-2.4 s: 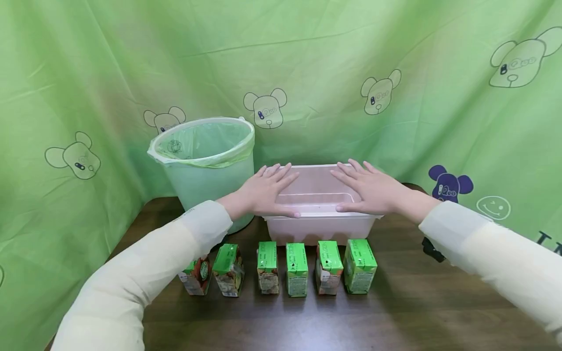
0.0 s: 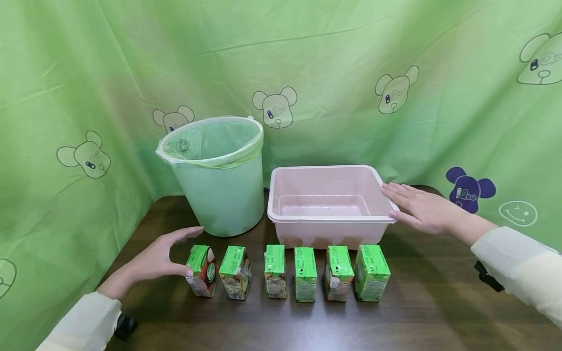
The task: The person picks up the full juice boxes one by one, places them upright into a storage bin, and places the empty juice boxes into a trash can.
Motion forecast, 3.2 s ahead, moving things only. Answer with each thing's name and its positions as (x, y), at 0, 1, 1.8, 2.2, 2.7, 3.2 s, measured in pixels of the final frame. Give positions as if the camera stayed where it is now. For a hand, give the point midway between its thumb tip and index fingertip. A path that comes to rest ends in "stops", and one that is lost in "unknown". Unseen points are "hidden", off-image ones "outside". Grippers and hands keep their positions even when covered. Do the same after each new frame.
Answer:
red and green juice box: (202, 270) (202, 270) (195, 256) (198, 232) (235, 205) (300, 183)
left hand: (214, 249) (221, 261) (214, 246) (215, 222) (255, 193) (323, 169)

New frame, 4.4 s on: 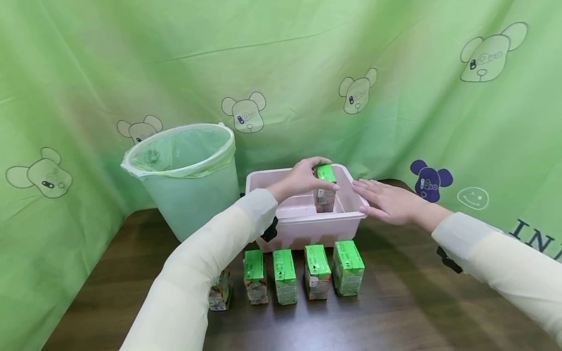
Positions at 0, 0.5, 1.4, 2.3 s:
red and green juice box: (325, 188) (328, 194) (330, 199) (330, 202)
left hand: (349, 174) (355, 183) (353, 195) (353, 199)

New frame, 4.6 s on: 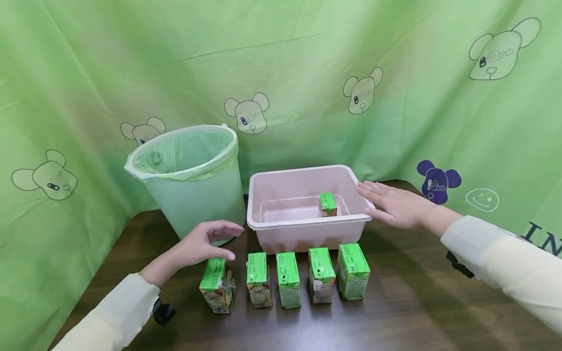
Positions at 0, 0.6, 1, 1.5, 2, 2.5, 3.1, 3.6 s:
yellow and green juice box: (218, 286) (218, 286) (218, 285) (218, 284) (213, 262) (225, 228) (266, 191) (291, 184)
left hand: (253, 243) (236, 273) (237, 278) (237, 272) (232, 249) (243, 213) (286, 174) (312, 170)

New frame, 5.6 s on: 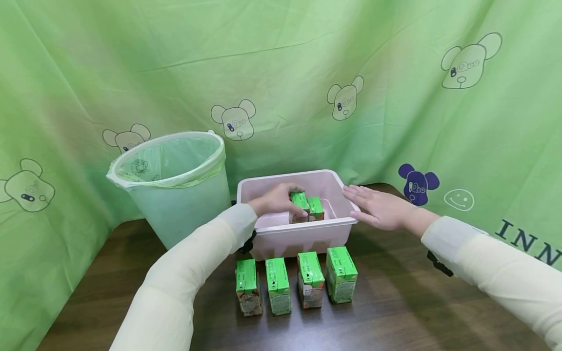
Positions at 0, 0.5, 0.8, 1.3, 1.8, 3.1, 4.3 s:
left hand: (320, 201) (321, 206) (320, 209) (320, 208) (320, 203) (283, 214) (270, 271)

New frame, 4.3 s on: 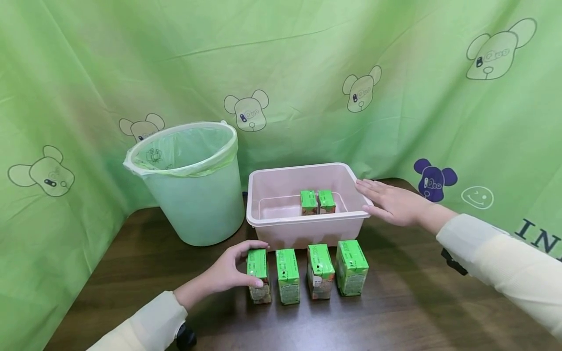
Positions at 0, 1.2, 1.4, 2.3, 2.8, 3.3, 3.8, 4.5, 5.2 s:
orange and green juice box: (258, 276) (256, 276) (253, 273) (256, 223) (270, 185) (281, 180) (286, 189) (288, 195) (291, 200)
left hand: (281, 263) (280, 265) (278, 261) (280, 208) (294, 169) (304, 165) (309, 174) (312, 184) (314, 193)

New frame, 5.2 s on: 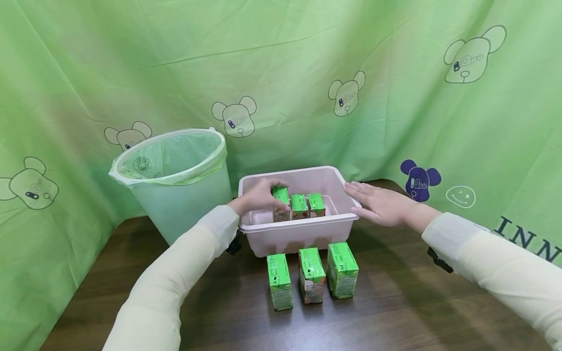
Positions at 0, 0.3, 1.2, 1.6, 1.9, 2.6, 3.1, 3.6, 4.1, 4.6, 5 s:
left hand: (304, 197) (303, 200) (304, 206) (304, 206) (303, 204) (303, 200) (297, 192) (284, 186) (248, 173) (193, 174) (175, 176)

